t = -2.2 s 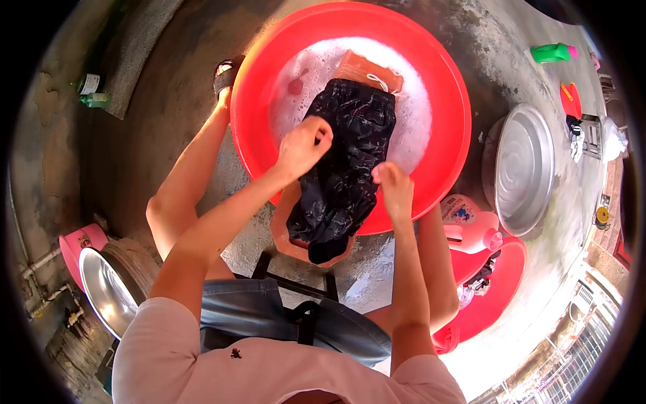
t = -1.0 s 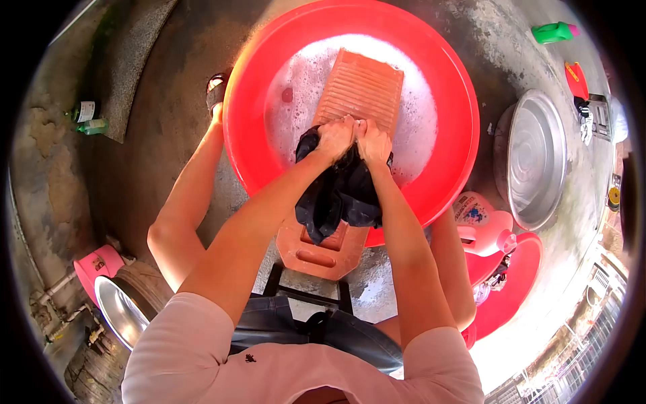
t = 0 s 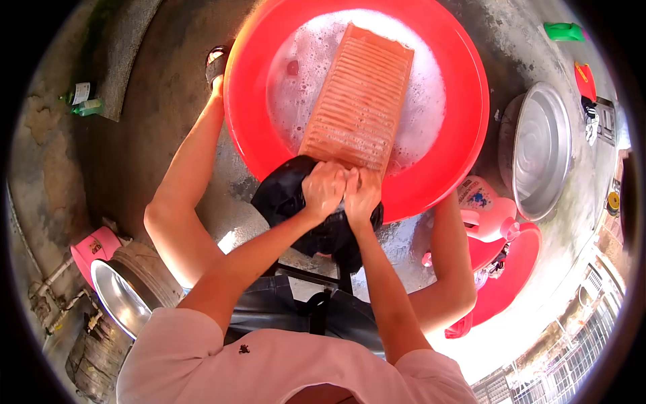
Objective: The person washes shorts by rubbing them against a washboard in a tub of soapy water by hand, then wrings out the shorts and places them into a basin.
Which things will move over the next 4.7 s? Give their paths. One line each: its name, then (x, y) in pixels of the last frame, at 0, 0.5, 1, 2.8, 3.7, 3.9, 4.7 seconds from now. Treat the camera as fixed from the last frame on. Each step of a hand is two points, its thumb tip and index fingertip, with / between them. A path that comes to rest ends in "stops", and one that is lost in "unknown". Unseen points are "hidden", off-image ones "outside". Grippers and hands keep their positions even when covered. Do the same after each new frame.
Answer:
black shorts: (318, 212) (326, 192) (329, 222) (349, 144) (342, 154) stops
left hand: (344, 173)/(341, 175) (344, 224)/(334, 186) (326, 208)/(326, 190) (369, 125)/(378, 104) (365, 124)/(373, 103) (368, 123)/(373, 104) (342, 222)/(350, 195)
right hand: (351, 169)/(356, 175) (350, 213)/(385, 182) (373, 217)/(390, 196) (440, 118)/(431, 110) (398, 82)/(405, 78) (350, 72)/(365, 59) (378, 79)/(387, 70)

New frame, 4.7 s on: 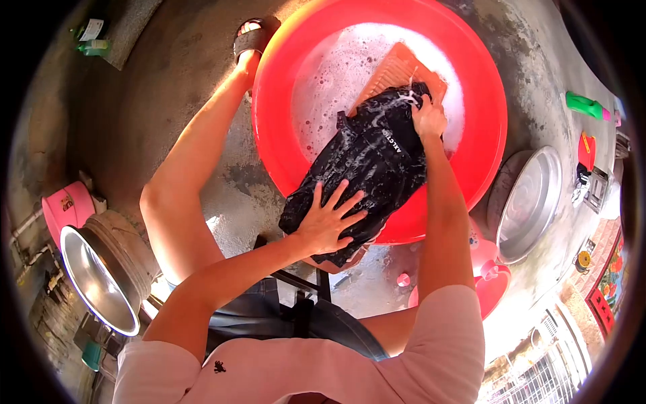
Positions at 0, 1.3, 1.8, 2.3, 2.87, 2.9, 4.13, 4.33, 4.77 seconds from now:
black shorts: (361, 167) (346, 169) (352, 174) (364, 155) (378, 159) (387, 161) (571, 198) (504, 180) (404, 164)
left hand: (351, 240)/(364, 215) (329, 231)/(346, 206) (325, 225)/(337, 205) (331, 204)/(319, 168) (364, 271)/(378, 234) (359, 279)/(378, 234) unknown
right hand: (413, 106)/(424, 100) (355, 179)/(360, 163) (340, 207)/(345, 200) (414, 87)/(424, 70) (436, 160)/(436, 138) (455, 171)/(454, 147) (554, 294)/(564, 275) unknown

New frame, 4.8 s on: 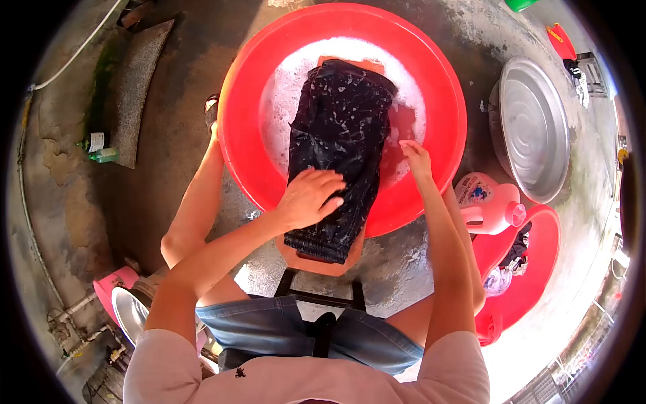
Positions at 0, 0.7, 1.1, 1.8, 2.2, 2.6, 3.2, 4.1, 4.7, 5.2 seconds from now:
black shorts: (339, 146) (341, 156) (342, 154) (331, 164) (328, 165) (338, 180) (321, 162) (324, 173) (327, 162) (322, 157)
left hand: (336, 205)/(339, 185) (343, 153)/(348, 131) (342, 154)/(347, 133) (342, 155)/(345, 133) (343, 176)/(344, 153) (330, 233)/(333, 205) (318, 234)/(317, 207) (318, 231)/(321, 205) (319, 224)/(322, 201) (307, 219)/(311, 199)
right hand: (404, 144)/(402, 141) (356, 165)/(350, 173) (412, 127)/(405, 127) (326, 97)/(334, 87) (304, 112)/(308, 92) (320, 157)/(323, 144) (322, 97)/(336, 89) (311, 142)/(315, 126) (311, 108)/(316, 103) (309, 98)/(314, 87)

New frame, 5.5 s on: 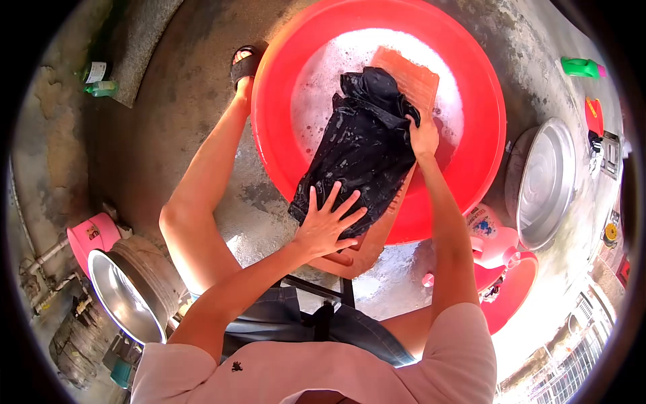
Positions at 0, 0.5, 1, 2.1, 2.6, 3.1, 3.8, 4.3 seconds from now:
black shorts: (358, 151) (364, 140) (415, 165) (389, 148) (380, 148) (370, 176) (370, 188) (368, 200)
left hand: (354, 236)/(362, 209) (348, 237)/(361, 207) (338, 239)/(340, 209) (371, 191)/(381, 166) (373, 192)/(383, 168) (357, 262)/(375, 232) (357, 109)/(356, 101) (385, 138)/(378, 139)
right hand: (401, 121)/(414, 111) (412, 95)/(422, 96) (429, 62)/(430, 44) (408, 137)/(416, 128) (380, 80)/(388, 68) (365, 138)/(376, 124) (366, 175)/(367, 147) (392, 143)/(393, 149)

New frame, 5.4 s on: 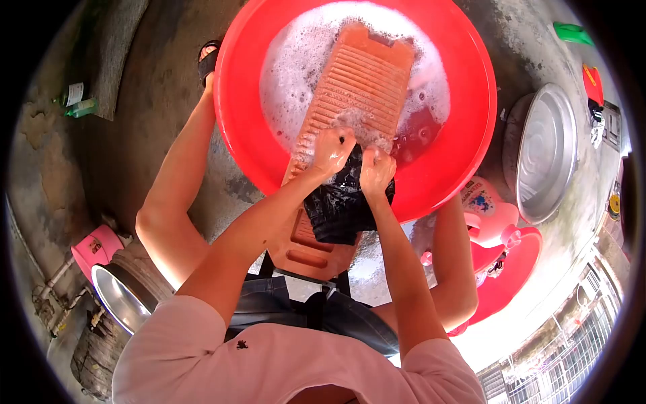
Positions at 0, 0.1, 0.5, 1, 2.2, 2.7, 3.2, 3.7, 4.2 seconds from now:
black shorts: (343, 200) (345, 197) (367, 176) (463, 91) (400, 144) (414, 100) (427, 177) (460, 234) (386, 217)
orange washboard: (343, 146) (343, 146) (343, 146) (342, 138) hidden hidden (333, 160) stops
left hand: (353, 134)/(352, 138) (353, 128)/(354, 132) (330, 123)/(361, 128) (327, 96)/(301, 87) unknown
right hand: (369, 147)/(366, 152) (371, 139)/(368, 145) (394, 193)/(412, 162) (441, 151)/(463, 137) (397, 178)/(389, 164) (405, 134)/(398, 126) (452, 204)/(453, 182) (500, 298)/(527, 263) (459, 234)/(416, 182)

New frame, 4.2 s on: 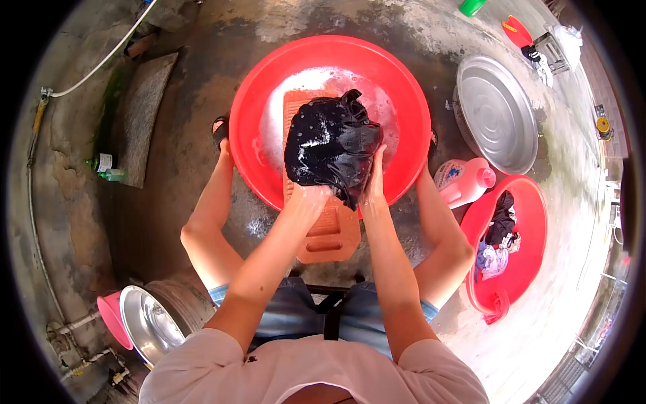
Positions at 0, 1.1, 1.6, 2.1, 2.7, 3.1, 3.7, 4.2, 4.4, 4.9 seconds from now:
black shorts: (333, 144) (367, 140) (371, 170) (334, 208) (338, 215) (344, 200) (567, 199) (510, 329) (520, 313) (501, 227)
left hand: (308, 130)/(324, 120) (337, 144)/(334, 127) (339, 195)/(347, 196) (319, 226)/(326, 225) (330, 224)/(332, 221) (319, 219)/(325, 217) (317, 195)/(323, 192) (269, 196)/(276, 195) (294, 194)/(300, 194) (307, 197)/(309, 192)
right hand: (387, 142)/(351, 132) (344, 116)/(331, 108) (317, 129)/(319, 133) (312, 168)/(317, 179) (307, 171)/(314, 178) (323, 159)/(327, 163) unknown

